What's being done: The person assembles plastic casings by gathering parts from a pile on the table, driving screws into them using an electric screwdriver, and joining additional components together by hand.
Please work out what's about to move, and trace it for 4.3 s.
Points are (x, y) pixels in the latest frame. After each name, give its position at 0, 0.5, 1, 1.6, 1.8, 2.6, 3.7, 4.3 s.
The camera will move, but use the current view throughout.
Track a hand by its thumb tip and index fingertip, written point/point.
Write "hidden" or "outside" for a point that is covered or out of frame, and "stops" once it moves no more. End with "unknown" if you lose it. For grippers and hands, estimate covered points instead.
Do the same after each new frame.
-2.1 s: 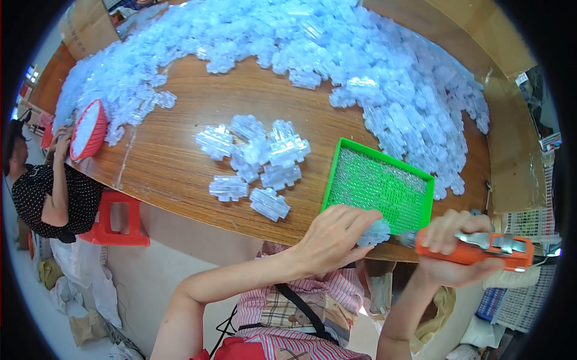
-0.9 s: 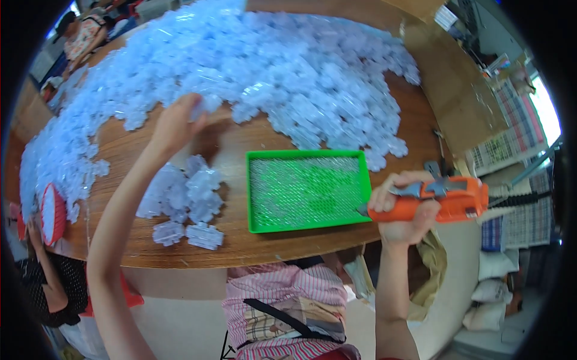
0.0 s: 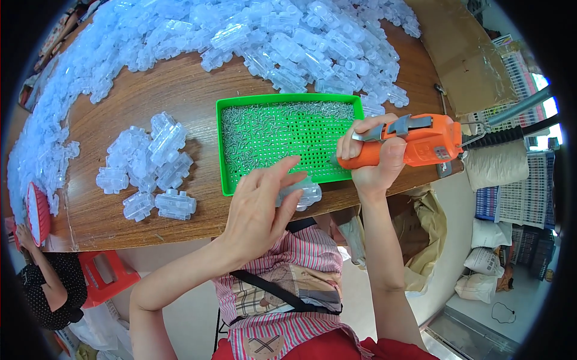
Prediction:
orange electric screwdriver: (399, 142) (423, 172) (452, 214) (465, 216) (456, 215) (397, 226) (457, 196) (441, 180)
clear plastic casing: (300, 193) (298, 194) (254, 200) (303, 201) (308, 197) (298, 195) (221, 156) (144, 126)
left hand: (299, 193)/(298, 163) (302, 215)/(291, 167) (266, 219)/(257, 159) (291, 214)/(300, 177) (293, 210)/(302, 183) (301, 210)/(288, 166) (228, 175)/(208, 131) (141, 122)/(142, 112)
right hand: (398, 145)/(360, 126) (455, 194)/(390, 138) (500, 274)/(452, 180) (506, 275)/(471, 187) (500, 273)/(455, 185) (421, 291)/(358, 201) (506, 235)/(446, 161) (469, 210)/(415, 149)

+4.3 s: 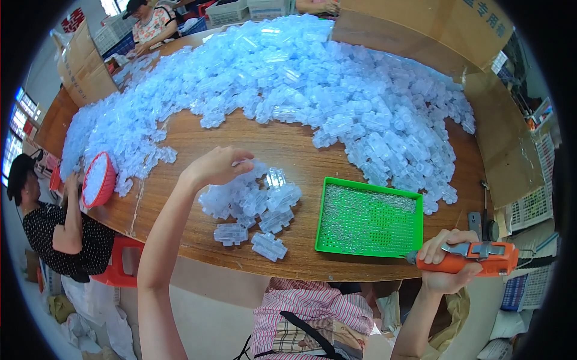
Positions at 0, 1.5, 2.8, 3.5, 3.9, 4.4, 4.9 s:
orange electric screwdriver: (463, 257) (451, 236) (470, 256) (470, 287) (437, 280) (430, 283) (473, 254)
clear plastic casing: hidden (366, 258) (357, 261) (373, 260) (370, 261) (373, 263) (317, 201)
left hand: (252, 167)/(251, 158) (357, 258)/(360, 247) (350, 278)/(369, 239) (364, 273)/(381, 236) (367, 272)/(373, 243) (365, 273)/(376, 246) (319, 216)/(315, 186)
right hand: (478, 275)/(451, 237) (445, 240)/(425, 218) (493, 281)/(462, 231) (493, 323)/(472, 267) (442, 311)/(422, 265) (426, 325)/(406, 264) (502, 265)/(469, 226)

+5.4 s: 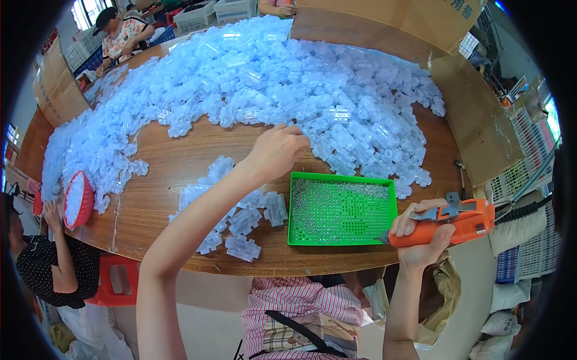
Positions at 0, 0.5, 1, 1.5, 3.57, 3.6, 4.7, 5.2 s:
orange electric screwdriver: (440, 224) (452, 216) (419, 207) (416, 208) (376, 236) (374, 236) (404, 197) (357, 139)
clear plastic casing: hidden (314, 152) (341, 247) (344, 249) (340, 251) (339, 252) (326, 247) (325, 245)
left hand: (295, 156)/(305, 146) (303, 157)/(316, 139) (330, 261)/(337, 236) (335, 265)/(342, 237) (342, 263)/(344, 227) (342, 263)/(344, 227) (328, 259)/(319, 257) (320, 271)/(309, 249)
right hand: (454, 232)/(419, 206) (448, 231)/(419, 201) (410, 206)/(388, 198) (412, 205)/(390, 198) (425, 302)/(382, 244) (422, 302)/(381, 244) (399, 193)/(401, 172) (328, 262)/(340, 232)

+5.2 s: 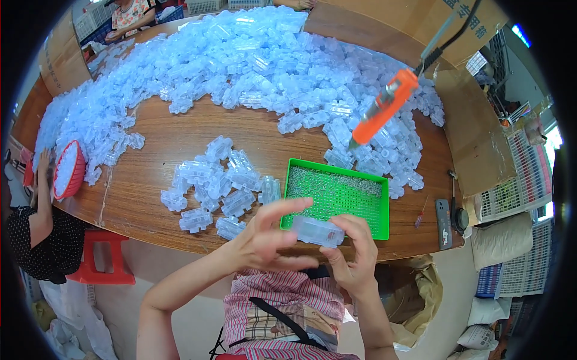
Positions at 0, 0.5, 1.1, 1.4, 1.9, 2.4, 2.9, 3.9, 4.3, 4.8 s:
clear plastic casing: (317, 231) (302, 235) (256, 183) (265, 182) (269, 212) (269, 236) (271, 190) (288, 218) (307, 239) (305, 263)
clear plastic casing: hidden hidden (183, 160) (173, 146) (170, 166) stops
left hand: (309, 258)/(303, 232) (292, 249)/(292, 220) (170, 152)/(167, 155) (162, 143)/(162, 150) (235, 222)/(233, 178) (253, 247)/(262, 222) (197, 197)/(193, 168) (273, 258)/(260, 194) (295, 256)/(296, 232) (299, 272)/(303, 245)
right hand: (319, 249)/(333, 220) (311, 253)/(319, 222) (256, 190)/(261, 170) (274, 197)/(275, 181) (280, 224)/(280, 200) (272, 250)/(277, 219) (271, 196)/(286, 179) (288, 231)/(293, 203) (325, 246)/(326, 210) (312, 265)/(307, 239)

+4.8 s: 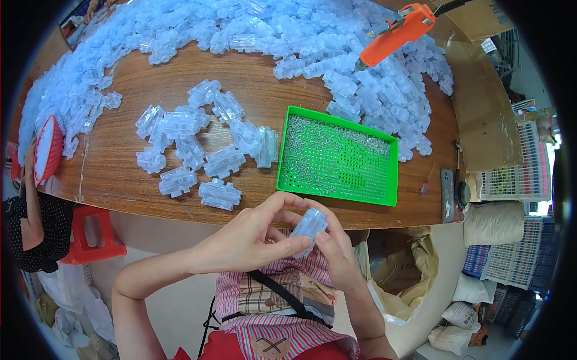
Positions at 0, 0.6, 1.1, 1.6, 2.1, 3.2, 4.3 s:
clear plastic casing: (307, 230) (298, 240) (278, 207) (206, 134) hidden hidden hidden
clear plastic casing: (228, 107) (228, 107) (228, 107) (228, 107) (228, 105) (323, 208) (237, 113)
left hand: (302, 243)/(305, 208) (293, 252)/(302, 217) (274, 228)/(278, 176) (207, 145)/(207, 99) (213, 104)/(222, 94) (313, 228)/(311, 172) (230, 109)/(232, 102)
right hand: (316, 233)/(309, 201) (303, 245)/(304, 211) (324, 225)/(331, 191) (359, 206)/(374, 191) (356, 206)/(369, 191) (329, 221)/(336, 182) (358, 206)/(365, 194)

